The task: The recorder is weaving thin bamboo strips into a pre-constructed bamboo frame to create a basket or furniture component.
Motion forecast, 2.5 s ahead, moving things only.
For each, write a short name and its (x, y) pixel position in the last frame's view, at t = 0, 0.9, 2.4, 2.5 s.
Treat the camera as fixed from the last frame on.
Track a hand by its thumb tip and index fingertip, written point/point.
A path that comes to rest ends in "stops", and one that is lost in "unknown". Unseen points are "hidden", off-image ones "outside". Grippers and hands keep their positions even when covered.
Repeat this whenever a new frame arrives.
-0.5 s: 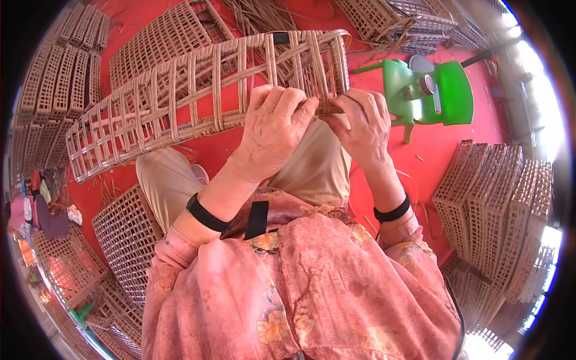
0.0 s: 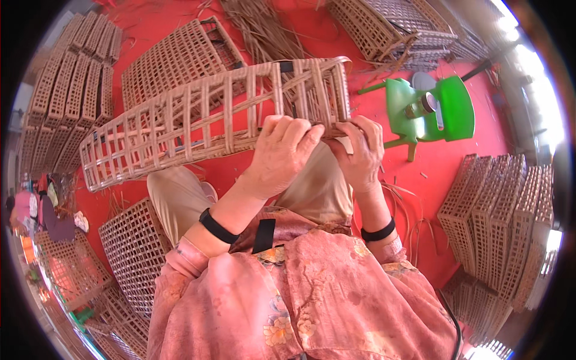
woven bamboo basket frame: (219, 117) (202, 126) (219, 154) (220, 157)
left hand: (308, 141)/(320, 129) (204, 153)/(183, 137) (138, 124)/(122, 139) (137, 124)/(120, 140)
right hand: (331, 140)/(340, 126) (352, 80)/(355, 64) (331, 105)/(331, 103) (329, 108)/(329, 107)

